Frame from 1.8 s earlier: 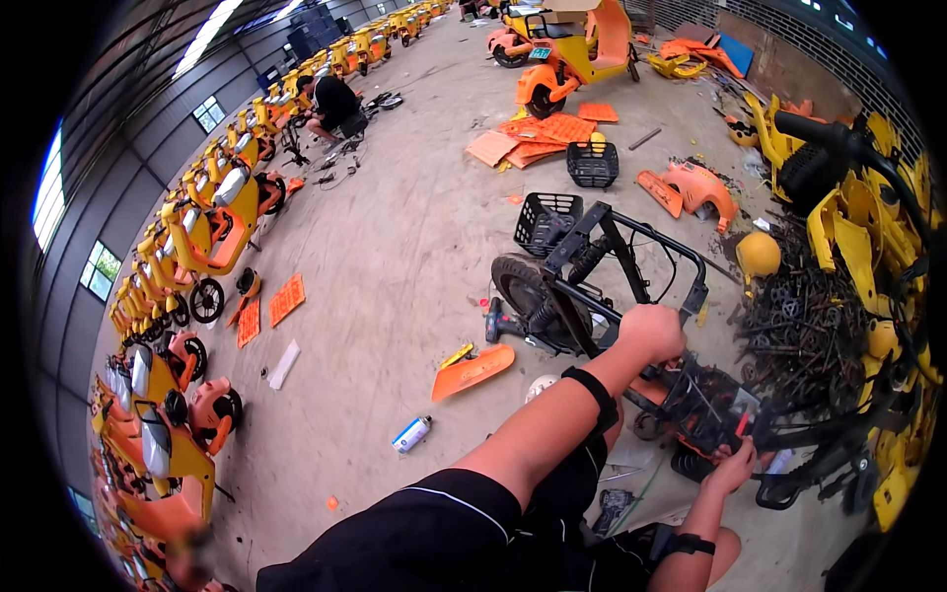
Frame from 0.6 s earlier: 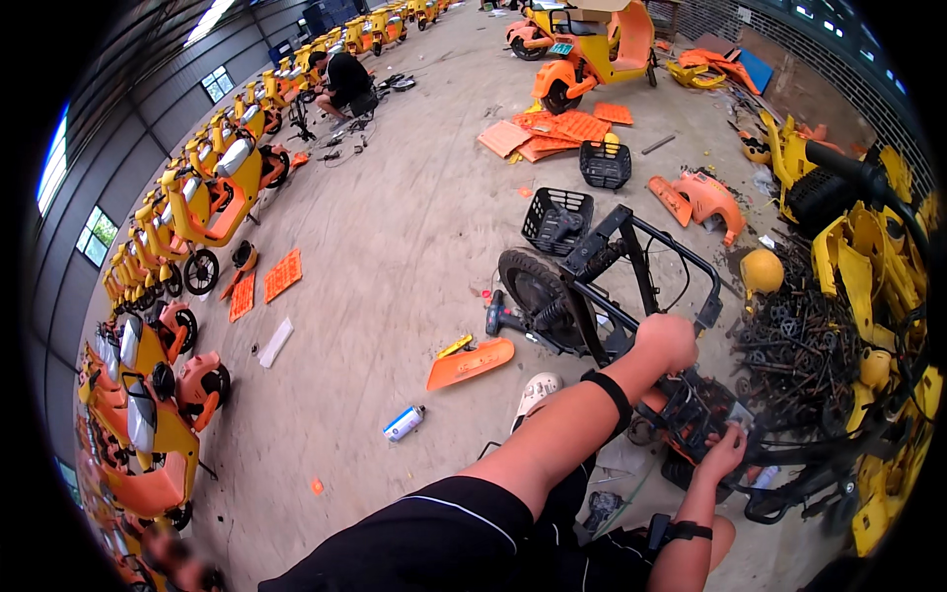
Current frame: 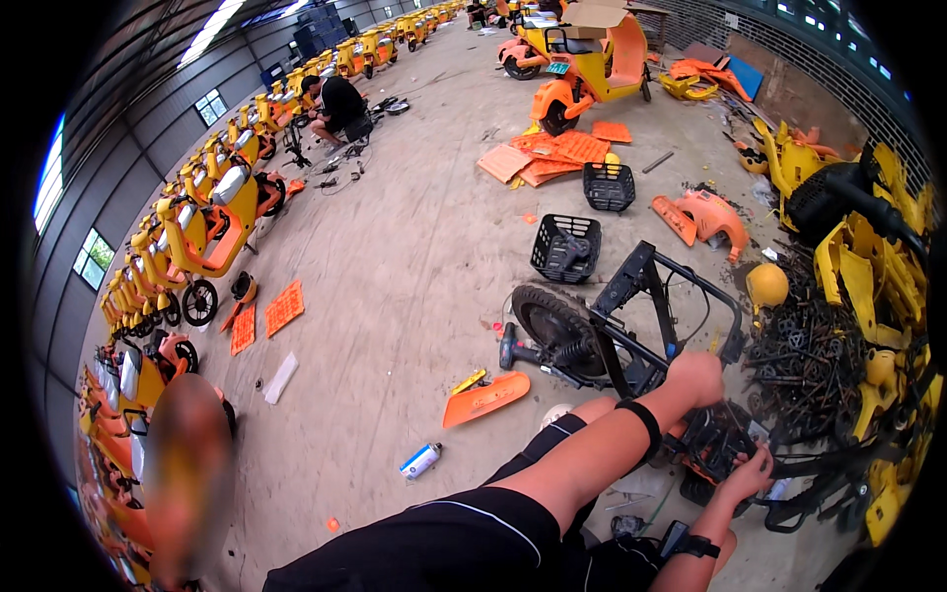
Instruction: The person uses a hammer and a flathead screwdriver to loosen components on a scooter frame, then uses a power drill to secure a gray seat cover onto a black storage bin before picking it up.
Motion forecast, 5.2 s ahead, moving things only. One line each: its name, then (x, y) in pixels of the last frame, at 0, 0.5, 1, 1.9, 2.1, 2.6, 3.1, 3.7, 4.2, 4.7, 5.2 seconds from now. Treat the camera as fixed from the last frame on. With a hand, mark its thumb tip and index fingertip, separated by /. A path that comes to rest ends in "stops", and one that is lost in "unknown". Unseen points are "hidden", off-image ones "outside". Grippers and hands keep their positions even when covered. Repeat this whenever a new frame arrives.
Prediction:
left hand: (714, 384)/(702, 382) (724, 385)/(701, 383) (712, 414)/(689, 388) (695, 390)/(678, 381) (695, 391)/(681, 382) (695, 390)/(681, 381) (697, 393)/(683, 385) (702, 391)/(683, 387) (705, 392)/(682, 387) (693, 388)/(681, 382) (688, 390)/(681, 384)
right hand: (766, 445)/(761, 444) (758, 453)/(755, 451) (756, 452)/(754, 452) (764, 449)/(761, 450) (756, 450)/(754, 451) (757, 438)/(753, 439) (743, 430)/(742, 433) (748, 435)/(746, 436) (762, 453)/(759, 455) (756, 443)/(755, 441) (758, 443)/(755, 443)

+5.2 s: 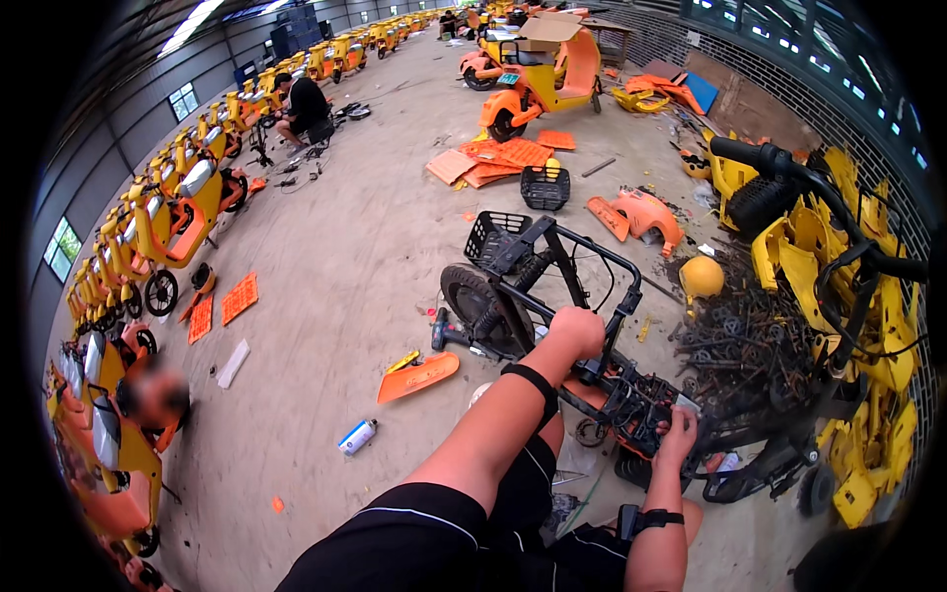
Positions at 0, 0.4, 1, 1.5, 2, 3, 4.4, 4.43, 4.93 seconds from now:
black-handled flathead screwdriver: hidden hidden hidden hidden hidden (594, 425) (625, 412) (627, 410) (631, 407)
left hand: (590, 345)/(584, 341) (594, 345)/(584, 341) (595, 352)/(591, 348) (594, 349)/(591, 347) (591, 347)/(589, 344) (589, 341)/(583, 332) (599, 345)/(590, 330) (597, 344)/(590, 328) (648, 410)/(659, 375)
right hand: (679, 406)/(677, 407) (672, 406)/(670, 407) (670, 401)/(669, 404) (654, 403)/(656, 405) (635, 428)/(638, 430) (609, 415)/(604, 416) (633, 401)/(630, 405) (634, 400)/(629, 403) (640, 391)/(630, 390)

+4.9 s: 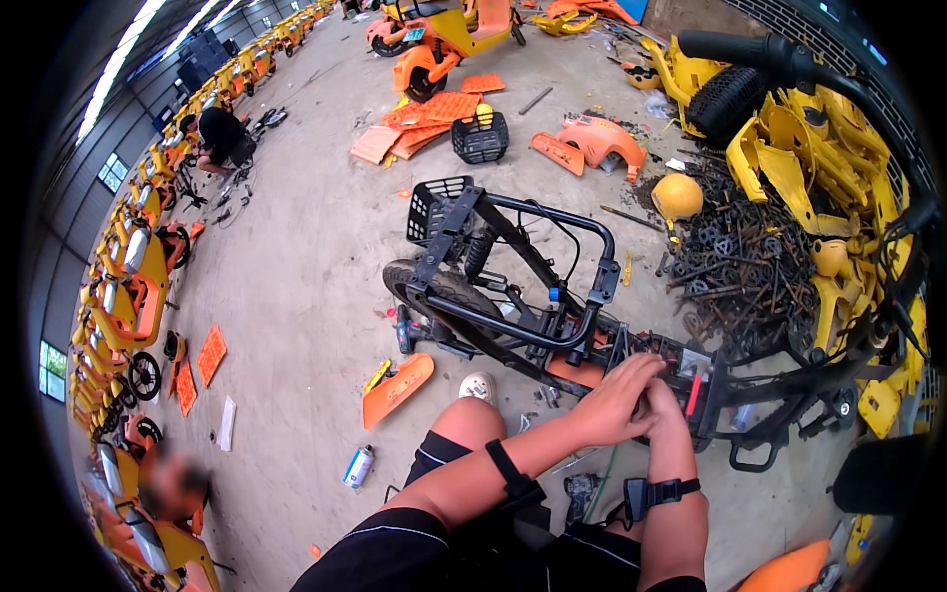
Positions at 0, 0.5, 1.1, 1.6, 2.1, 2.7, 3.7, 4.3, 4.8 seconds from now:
claw hammer with red and black handle: (692, 403) (692, 403) (688, 408) (701, 391) (724, 370) (698, 363) (700, 355) (716, 384) (697, 410)
black-handled flathead screwdriver: (634, 392) (639, 389) (639, 387) (641, 385) (651, 391) (642, 382) (638, 385) (636, 372) (634, 370)
left hand: (654, 412)/(662, 369) (660, 384)/(671, 365) (652, 387)/(664, 376) (648, 384)/(660, 375) (653, 396)/(657, 384) (647, 393)/(644, 379) (648, 387)/(650, 374) (646, 373)/(652, 367) (646, 370)/(648, 368)
right hand: (641, 371)/(629, 372) (662, 383)/(658, 387) (673, 427)/(690, 424) (691, 403)/(701, 403) (709, 369)/(705, 365) (685, 365)/(679, 362) (686, 362)/(681, 368) (699, 372)/(696, 392) (681, 402)/(678, 425)

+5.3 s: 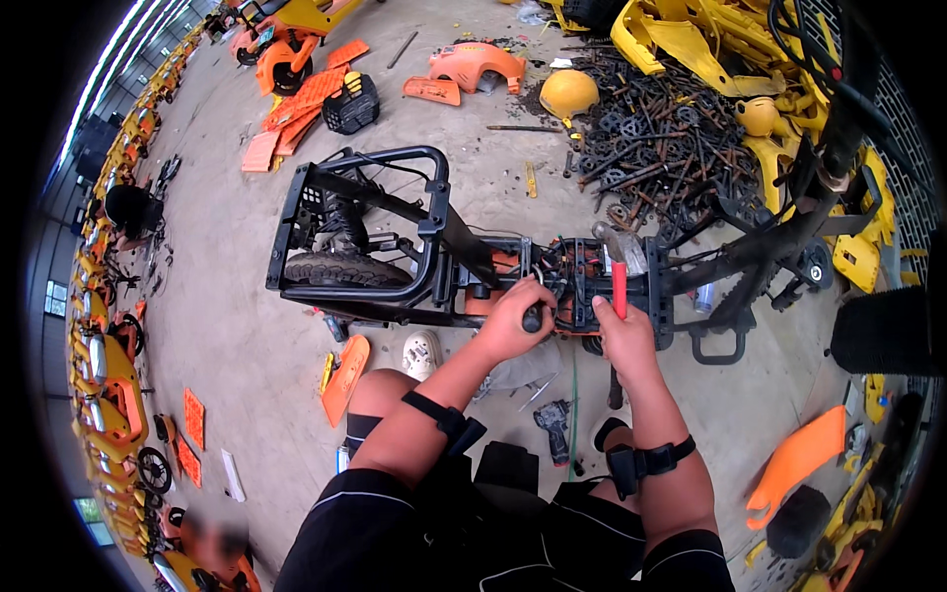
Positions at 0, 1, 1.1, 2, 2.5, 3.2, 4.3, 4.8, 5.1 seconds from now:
claw hammer with red and black handle: (620, 300) (594, 286) (602, 284) (592, 299) (577, 304) (587, 313) (583, 361) (588, 357) (593, 361)
black-handled flathead screwdriver: (533, 317) (522, 299) (532, 298) (537, 305) (530, 313) (517, 293) (543, 290) (547, 289) (550, 292)
left hand: (546, 313)/(548, 305) (539, 294)/(538, 270) (542, 295)/(541, 271) (545, 305)/(544, 286) (544, 307)/(545, 292) (534, 291)/(536, 272) (555, 288)/(557, 278) (558, 291)/(562, 276) (562, 292)/(564, 278)
right hand: (596, 298)/(603, 323) (573, 285)/(582, 310) (577, 285)/(586, 309) (567, 304)/(577, 326) (554, 309)/(561, 328) (568, 314)/(573, 326) (573, 370)/(582, 374) stops

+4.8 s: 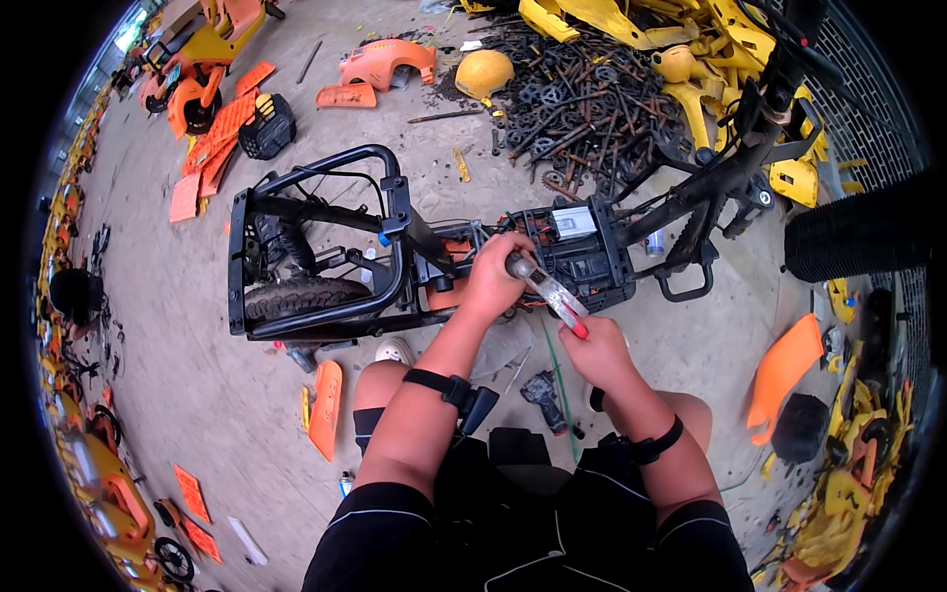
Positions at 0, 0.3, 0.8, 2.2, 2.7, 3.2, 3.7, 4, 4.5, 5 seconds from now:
claw hammer with red and black handle: (573, 320) (576, 322) (567, 341) (600, 416) (571, 395) (592, 386) (577, 374) (601, 383) (584, 357) (556, 356)
black-handled flathead screwdriver: (515, 263) (519, 266) (513, 281) (512, 285) (512, 285) (506, 284) (513, 288) (510, 286) stops
left hand: (526, 263)/(527, 248) (531, 263)/(530, 249) (534, 267)/(517, 273) stops
right hand: (565, 330)/(569, 336) (564, 333)/(572, 339) (558, 348)/(570, 356) (562, 379)/(576, 387) (548, 367)/(571, 382) (556, 371)/(575, 380) (556, 362)/(569, 368) (565, 363)/(575, 369) (558, 358)/(568, 367) (556, 357)/(572, 371)

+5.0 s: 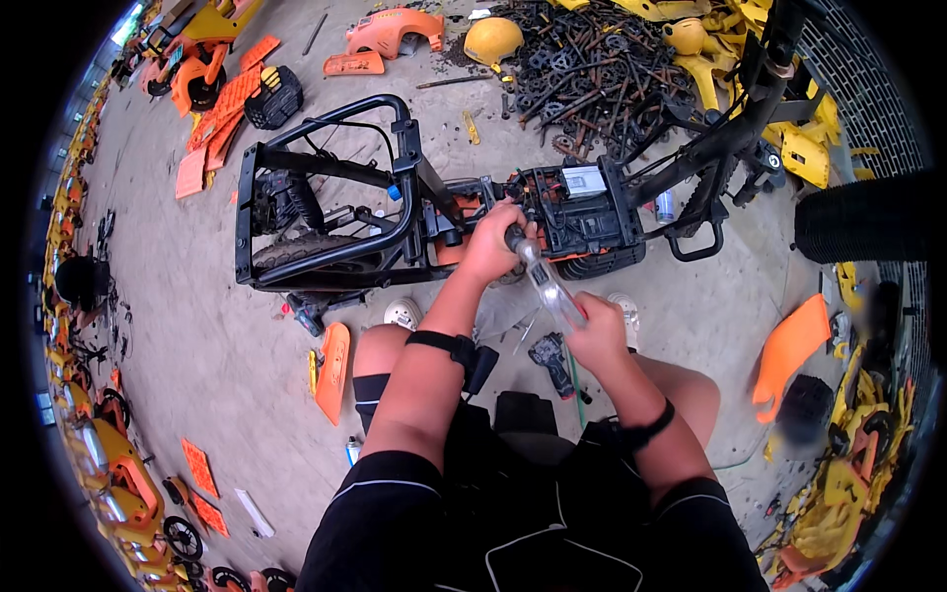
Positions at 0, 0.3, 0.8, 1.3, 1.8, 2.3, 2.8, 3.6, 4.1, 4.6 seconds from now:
claw hammer with red and black handle: (565, 306) (577, 330) (649, 305) (659, 245) (628, 213) (623, 204) (601, 305) (612, 322) (642, 228) (602, 220)
black-handled flathead screwdriver: (515, 235) (507, 232) (511, 244) (513, 246) (519, 238) (526, 224) (516, 217) (513, 222) (533, 248) (552, 263)
left hand: (534, 227)/(520, 227) (527, 225)/(512, 226) (530, 234)/(517, 233) (532, 233)/(521, 235) (537, 224)/(525, 225) (544, 204)/(530, 209) (536, 200)/(521, 206) (530, 203)/(516, 211) (551, 235)/(537, 236) (573, 254)/(558, 247)
right hand: (566, 307)/(581, 322) (564, 310)/(581, 325) (612, 288)/(627, 313) (623, 241)/(629, 271) (601, 218)/(604, 241) (594, 210)/(604, 234) (571, 281)/(587, 288) (564, 309)/(582, 319) (624, 236)/(628, 256) (599, 232)/(607, 227)

